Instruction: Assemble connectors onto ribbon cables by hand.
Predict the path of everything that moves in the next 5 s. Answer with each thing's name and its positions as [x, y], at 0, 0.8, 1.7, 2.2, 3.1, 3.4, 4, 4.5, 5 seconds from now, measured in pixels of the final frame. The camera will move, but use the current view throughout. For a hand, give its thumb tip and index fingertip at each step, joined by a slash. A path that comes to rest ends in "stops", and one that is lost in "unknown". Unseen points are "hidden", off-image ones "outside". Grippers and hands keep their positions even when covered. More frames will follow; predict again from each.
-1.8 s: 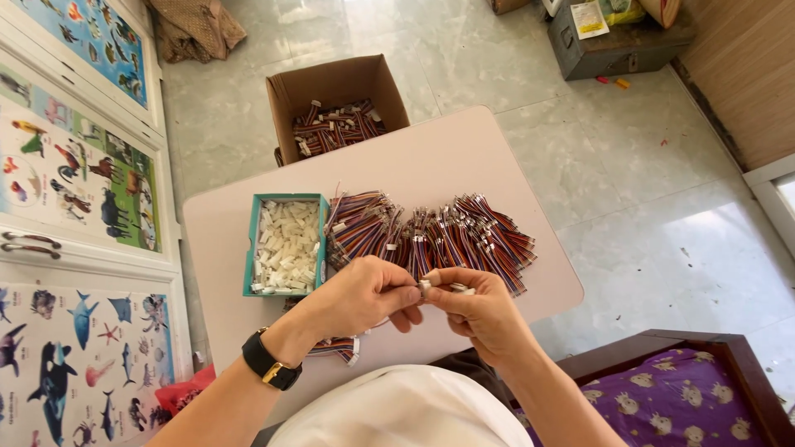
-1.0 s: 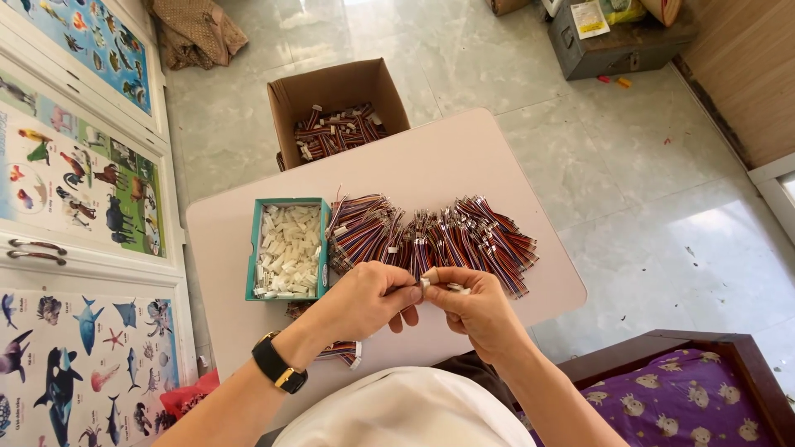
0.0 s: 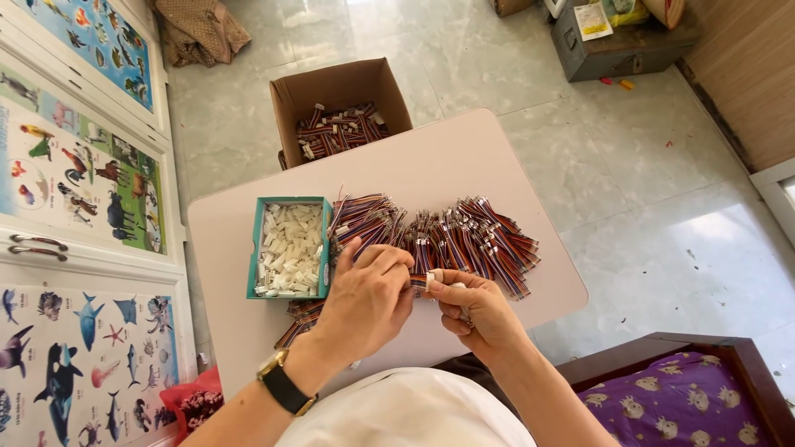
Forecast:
multicolored ribbon cable: [416, 282] [417, 284] [377, 289] hidden hidden hidden hidden hidden hidden
multicolored ribbon cable: hidden hidden [515, 276] [437, 267] [408, 296] [397, 298] [400, 314] [380, 321] [380, 319]
handful of white connectors: [462, 304] [458, 291] [467, 311] [472, 322] [445, 287] [463, 295] [466, 312] [477, 317] [482, 316]
left hand: [411, 291]/[404, 294] [413, 289]/[405, 294] [380, 289]/[379, 283] [437, 271]/[441, 274] [424, 273]/[436, 280] [417, 277]/[431, 275] [425, 299]/[437, 304] [418, 305]/[424, 318] [420, 305]/[421, 318]
right hand: [432, 282]/[429, 278] [428, 287]/[427, 282] [522, 293]/[527, 297] [461, 277]/[464, 315] [447, 258]/[432, 262] [458, 270]/[430, 251] [445, 293]/[419, 274] [447, 293]/[434, 289] [449, 296]/[438, 288]

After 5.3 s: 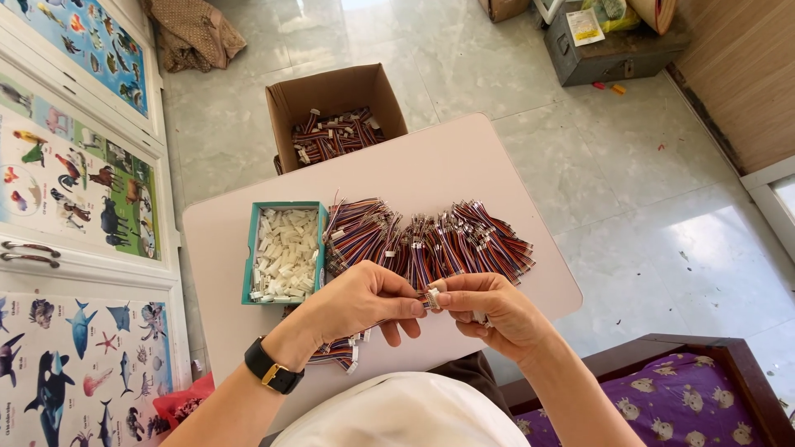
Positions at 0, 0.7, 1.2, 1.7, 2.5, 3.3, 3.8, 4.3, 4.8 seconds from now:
multicolored ribbon cable: [388, 317] [408, 300] [408, 295] [403, 299] hidden hidden hidden hidden hidden
multicolored ribbon cable: hidden hidden hidden hidden [483, 280] [413, 288] [404, 309] [401, 306] [386, 315]
white plastic connector: [434, 298] [426, 290] [423, 288] [417, 295] hidden hidden hidden hidden hidden
handful of white connectors: [479, 319] [461, 294] [455, 293] hidden hidden hidden hidden [467, 306] [453, 317]
left hand: [423, 313]/[422, 318] [412, 305]/[406, 324] [413, 303]/[407, 319] [408, 306]/[401, 318] [432, 314]/[435, 316] [412, 263]/[430, 255] [425, 288]/[436, 293] [422, 289]/[431, 294] [412, 293]/[422, 296]
right hand: [444, 298]/[436, 291] [433, 297]/[428, 288] [430, 296]/[425, 291] [423, 303]/[417, 298] [498, 290]/[498, 302] [420, 318]/[411, 332] [440, 273]/[430, 275] [460, 263]/[430, 256] [445, 296]/[424, 281]

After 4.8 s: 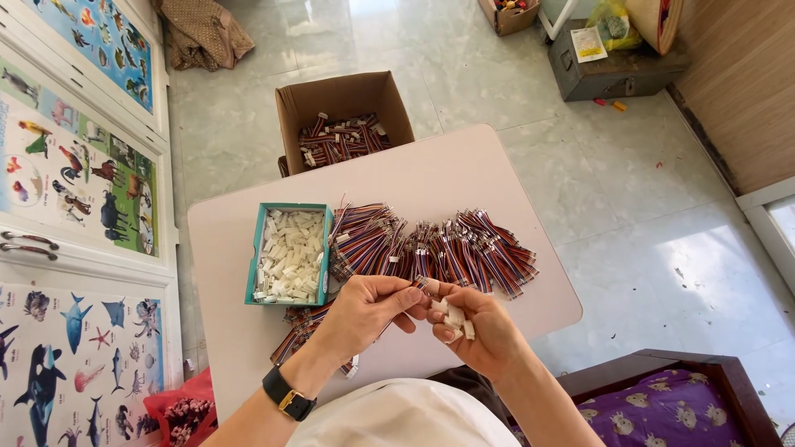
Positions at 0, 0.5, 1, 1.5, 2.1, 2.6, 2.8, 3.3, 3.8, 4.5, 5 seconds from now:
multicolored ribbon cable: [391, 317] [395, 332] [398, 330] [381, 336] [383, 329] [410, 305] [409, 306] [410, 299] [418, 294] [418, 296] [350, 303]
white plastic connector: [439, 305] [431, 302] [441, 310] [437, 318] [433, 310] [429, 303] [426, 302] [424, 297] [427, 293] [427, 296] hidden
handful of white connectors: [457, 320] [462, 328] [479, 335] [484, 335] [485, 334] [462, 307] [458, 308] [456, 304] [461, 323] [455, 308] hidden
left hand: [419, 295]/[428, 298] [420, 317]/[428, 322] [431, 323]/[440, 329] [425, 328]/[423, 342] [424, 322]/[423, 331] [415, 315]/[410, 330] [413, 312]/[410, 326] [410, 308]/[407, 326] [410, 298]/[409, 296] [412, 306]/[411, 304] [353, 309]/[352, 296]
right hand: [450, 299]/[428, 284] [437, 302]/[432, 294] [446, 315]/[439, 300] [450, 314]/[435, 305] [446, 308]/[435, 300] [437, 307]/[432, 300] [431, 310]/[425, 302] [429, 305]/[425, 296] [433, 297]/[428, 291] [433, 301]/[429, 295] [505, 294]/[522, 282]

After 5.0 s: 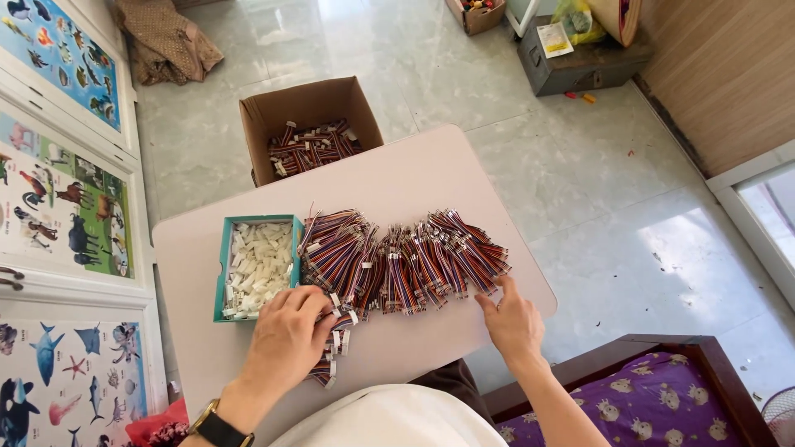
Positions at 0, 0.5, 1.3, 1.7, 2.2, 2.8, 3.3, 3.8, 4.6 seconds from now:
multicolored ribbon cable: [482, 273] [415, 285] [393, 312] [395, 320] [383, 335] [367, 327] [372, 338] [373, 347] [356, 344]
handful of white connectors: hidden hidden hidden hidden [445, 327] [430, 335] [436, 341] [442, 341] [448, 337]
left hand: [328, 321]/[327, 308] [409, 298]/[427, 286] [404, 300]/[416, 310] [400, 294]/[416, 301] [398, 322]/[410, 322] [381, 308]/[394, 308] [384, 325]/[398, 327] [388, 337]/[402, 339] [390, 333]/[393, 344]
right hand: [481, 295]/[498, 283] [427, 311]/[425, 319] [443, 272]/[417, 278] [424, 270]/[411, 279] [424, 302]/[417, 293] [415, 306]/[396, 292] [408, 317]/[403, 313] [411, 324]/[398, 314] [419, 319]/[409, 311]

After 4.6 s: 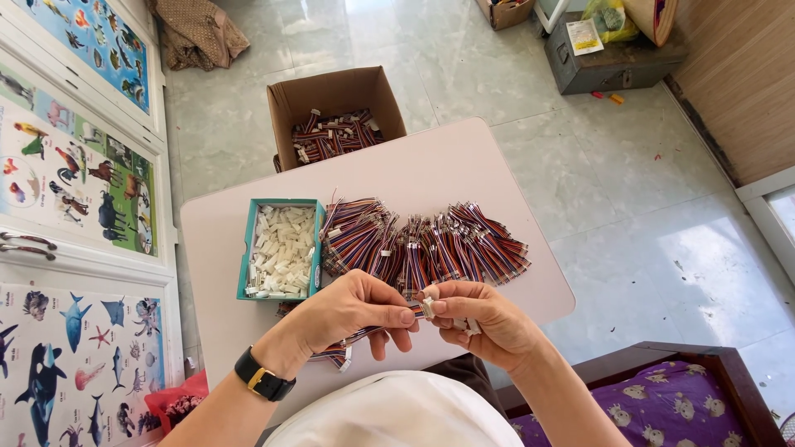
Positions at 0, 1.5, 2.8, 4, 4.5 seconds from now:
multicolored ribbon cable: [373, 328] [377, 321] [401, 297] [398, 307] [345, 308]
white plastic connector: [429, 308] [427, 301] [414, 293] [413, 304] [370, 302]
handful of white connectors: [467, 325] [469, 324] [444, 299] hidden hidden
small bundle of ribbon cables with connectors: [319, 340] [319, 340] [319, 340] [319, 340] [333, 322]
left hand: [410, 317]/[413, 329] [413, 313]/[409, 326] [400, 302]/[396, 324] [398, 310]/[392, 316] [336, 336]/[338, 314]
right hand: [438, 306]/[428, 297] [436, 301]/[423, 291] [415, 302]/[413, 296] [418, 308]/[415, 316] [435, 288]/[428, 305]

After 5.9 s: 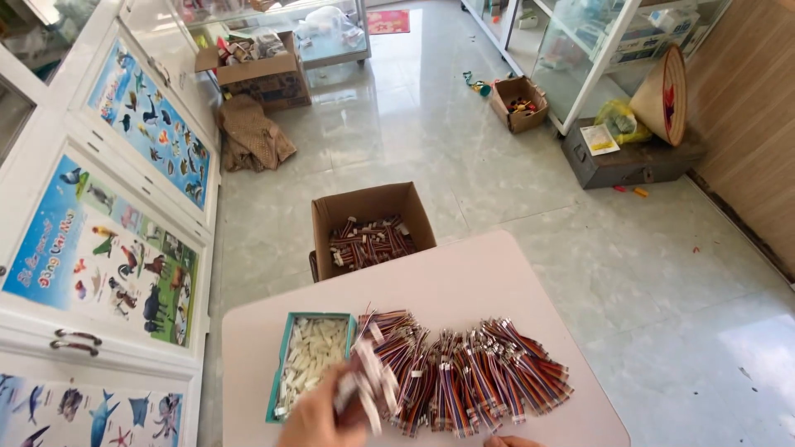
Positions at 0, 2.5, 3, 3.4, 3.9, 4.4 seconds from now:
small bundle of ribbon cables with connectors: [365, 387] [382, 221] stops
large fanned pile of ribbon cables: [462, 376] [462, 376] [462, 376] [448, 361] [442, 365] [430, 367]
right hand: [490, 431]/[487, 436] [478, 418]/[473, 431] [547, 382]/[544, 393] [513, 355]/[529, 315] [501, 363]/[514, 373] [484, 354]/[484, 370]

